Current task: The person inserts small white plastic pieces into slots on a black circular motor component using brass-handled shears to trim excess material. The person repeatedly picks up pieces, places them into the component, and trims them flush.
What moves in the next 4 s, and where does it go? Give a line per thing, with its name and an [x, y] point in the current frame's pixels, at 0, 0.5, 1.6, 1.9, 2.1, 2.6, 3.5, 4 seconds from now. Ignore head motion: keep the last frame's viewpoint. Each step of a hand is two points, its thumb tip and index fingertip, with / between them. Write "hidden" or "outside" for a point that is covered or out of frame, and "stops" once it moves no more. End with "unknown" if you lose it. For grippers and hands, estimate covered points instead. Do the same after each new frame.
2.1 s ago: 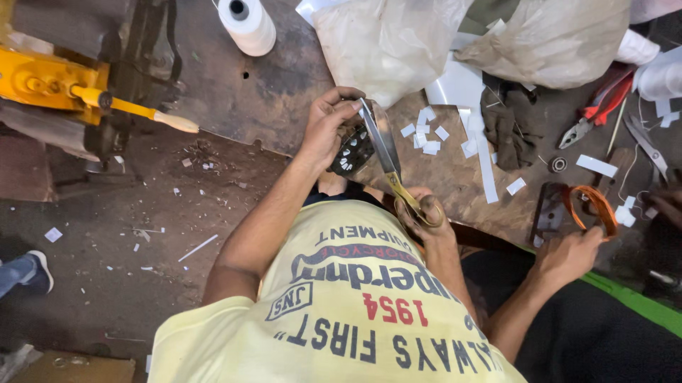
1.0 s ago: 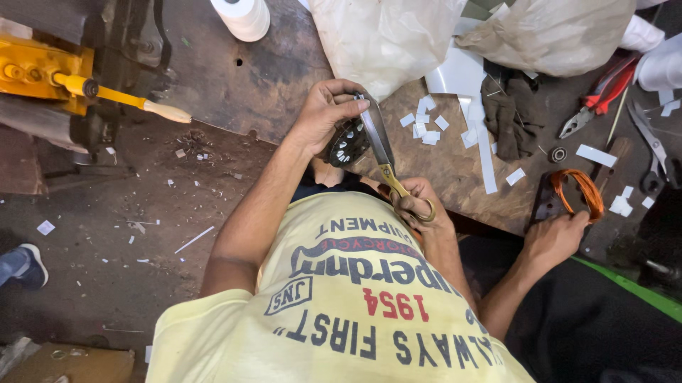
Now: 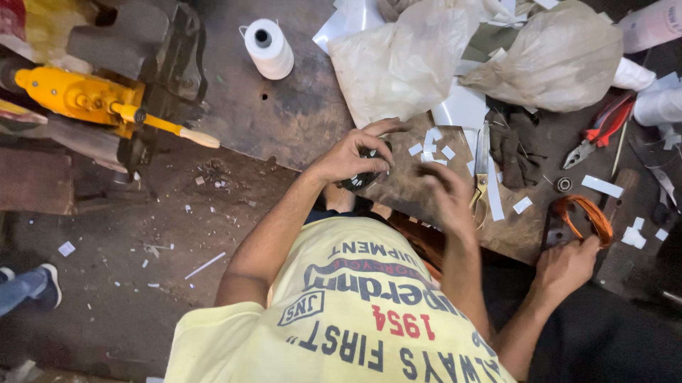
black circular slotted motor stator: [361, 172] [370, 172] [372, 164] [374, 163] [374, 165] [373, 163] [361, 175] [361, 175]
small white plastic piece: [387, 155] [401, 170] [370, 156] [370, 159] hidden hidden hidden hidden
left hand: [386, 173]/[389, 166] [368, 155]/[367, 147] [363, 160]/[367, 137] [363, 162]/[368, 137] [363, 162]/[366, 137] [372, 155]/[360, 134] [372, 135]/[375, 125] [368, 133]/[362, 130]
right hand: [428, 181]/[428, 166] [401, 170]/[404, 159] [378, 161]/[381, 158] [380, 162]/[383, 156] [380, 163]/[392, 145] [450, 159]/[451, 145] [471, 214]/[480, 201] [493, 225]/[474, 229]

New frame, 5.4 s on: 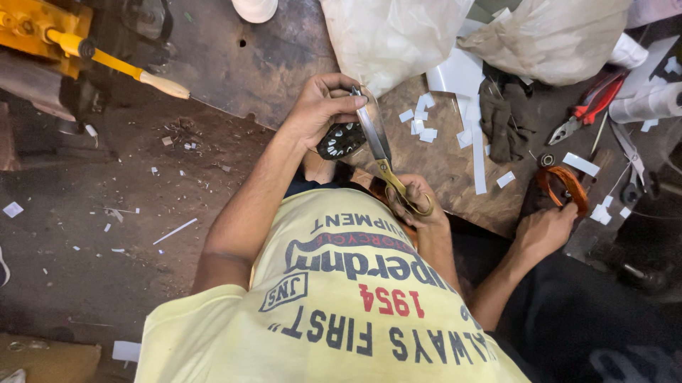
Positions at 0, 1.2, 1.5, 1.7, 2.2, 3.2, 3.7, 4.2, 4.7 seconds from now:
brass-handled shears: [384, 166] [385, 172] [421, 162] [470, 148] stops
black circular slotted motor stator: [343, 135] [343, 135] [343, 135] [343, 135] [343, 135] [364, 129] [362, 126] [372, 127] [384, 130]
small white plastic piece: [357, 94] [357, 102] [355, 108] [363, 123] [369, 141] [359, 124] [360, 118] hidden hidden
left hand: [362, 100]/[360, 90] [365, 106]/[362, 96] [358, 99]/[361, 96] [365, 120]/[368, 116] [367, 137]/[373, 116] [352, 119]/[359, 99] [351, 116]/[353, 98] [359, 120]/[346, 93] [362, 110]/[342, 78]
right hand: [416, 188]/[391, 199] [394, 199]/[399, 207] [416, 189]/[420, 192] [448, 175]/[459, 169] [374, 142]/[373, 128] [364, 128]/[368, 127] [364, 127]/[367, 120] [397, 126]/[404, 113] [438, 143]/[443, 131]

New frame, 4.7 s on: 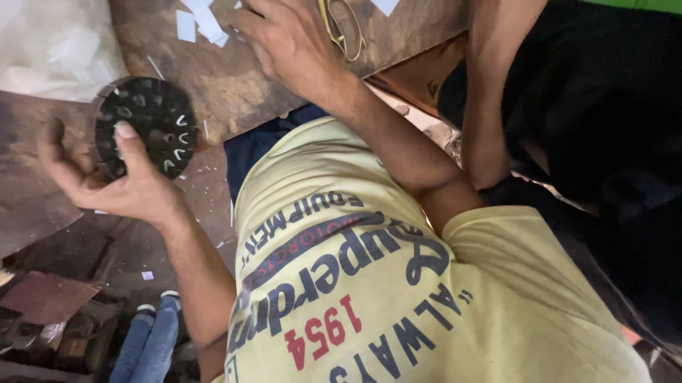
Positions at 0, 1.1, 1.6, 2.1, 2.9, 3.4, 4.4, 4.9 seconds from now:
brass-handled shears: [341, 19] [341, 19] [341, 19] [341, 43] [342, 78] [236, 176] [230, 168] [255, 158]
small white plastic piece: hidden [121, 145] [94, 145] [107, 139] [91, 135] [130, 125] hidden hidden
left hand: [122, 130]/[55, 127] [120, 154]/[97, 126] [79, 142]/[93, 136] [118, 140]/[84, 134] [113, 139]/[63, 135] [111, 128]/[99, 116] unknown
right hand: [253, 39]/[235, 23] [147, 163]/[142, 155] [287, 74]/[272, 48] [330, 51]/[331, 33] [369, 97]/[353, 108] [321, 155]/[301, 177] [308, 155]/[305, 163] [318, 163]/[322, 159]

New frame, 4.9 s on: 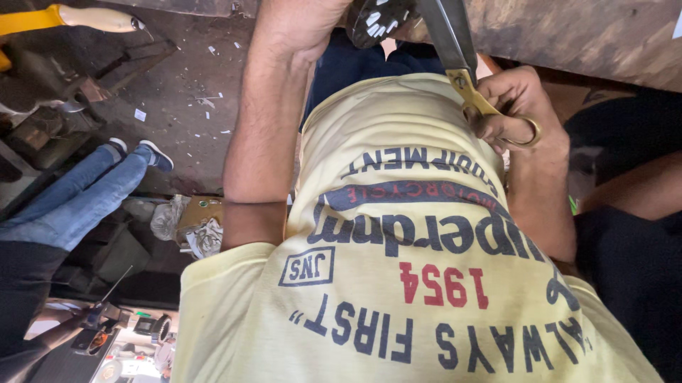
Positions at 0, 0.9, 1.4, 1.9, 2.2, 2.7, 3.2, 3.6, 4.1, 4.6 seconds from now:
brass-handled shears: [461, 83] outside outside stops
black circular slotted motor stator: [379, 15] [379, 15] [379, 15] [385, 12] [401, 16] [398, 7] [418, 14] [421, 15] [409, 18] [401, 10]
small white plastic piece: hidden hidden [384, 63] outside outside outside outside outside outside outside
right hand: [480, 129]/[477, 127] [567, 48]/[597, 31] [370, 49]/[347, 20] [412, 20]/outside [404, 13]/outside outside outside outside outside outside

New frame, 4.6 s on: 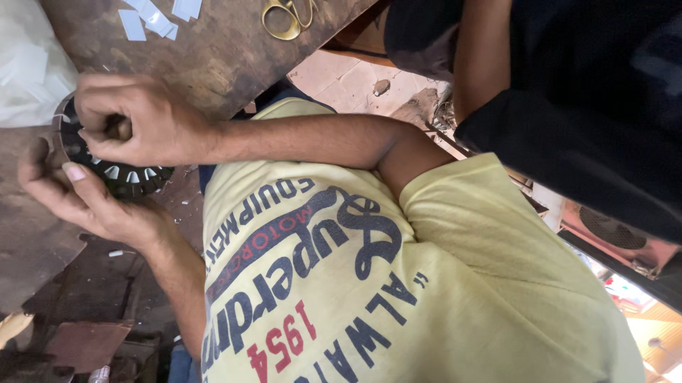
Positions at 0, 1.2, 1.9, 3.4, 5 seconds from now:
brass-handled shears: [286, 13] [286, 13] [286, 13] outside [194, 168]
black circular slotted motor stator: [117, 146] [125, 158] [125, 133] [117, 156] [117, 156]
small white plastic piece: hidden hidden [162, 9] [59, 154] outside
left hand: [76, 171]/[39, 143] [96, 177]/[37, 174] [92, 130]/[25, 123] [41, 173]/[20, 164] outside
right hand: [89, 142]/[106, 132] [111, 123]/[79, 95] [197, 8]/outside [263, 38]/[246, 10] outside

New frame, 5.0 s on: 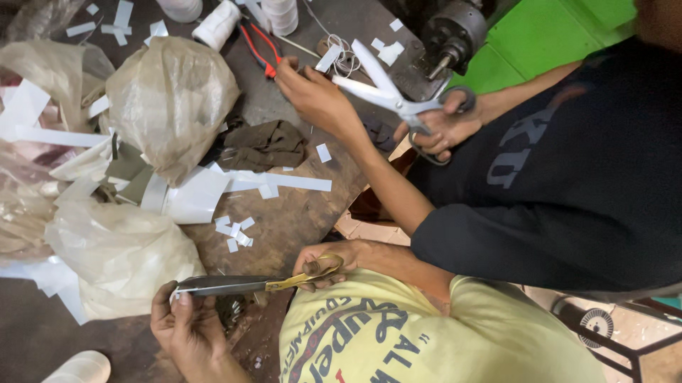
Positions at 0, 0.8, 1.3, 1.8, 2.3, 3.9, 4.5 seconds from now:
brass-handled shears: [272, 284] [287, 258] [302, 261] [319, 242] [329, 216] hidden hidden
black circular slotted motor stator: [226, 311] [226, 311] [226, 311] [226, 311] [226, 311] hidden [201, 263]
small white plastic piece: [179, 294] [203, 263] [221, 260] [221, 257] [216, 254] hidden hidden
left hand: [179, 297]/[171, 290] [206, 270]/[196, 264] [214, 274]/[207, 266] [208, 279]/[200, 270] [203, 274]/[200, 266] [171, 273]/[166, 260] [190, 277]/[191, 260]
right hand: [321, 85]/[309, 75] [308, 233]/[304, 238] [333, 253]/[337, 267] [304, 204]/[306, 201] [279, 101]/[288, 106] [182, 253]/[177, 244] [187, 274]/[189, 266]

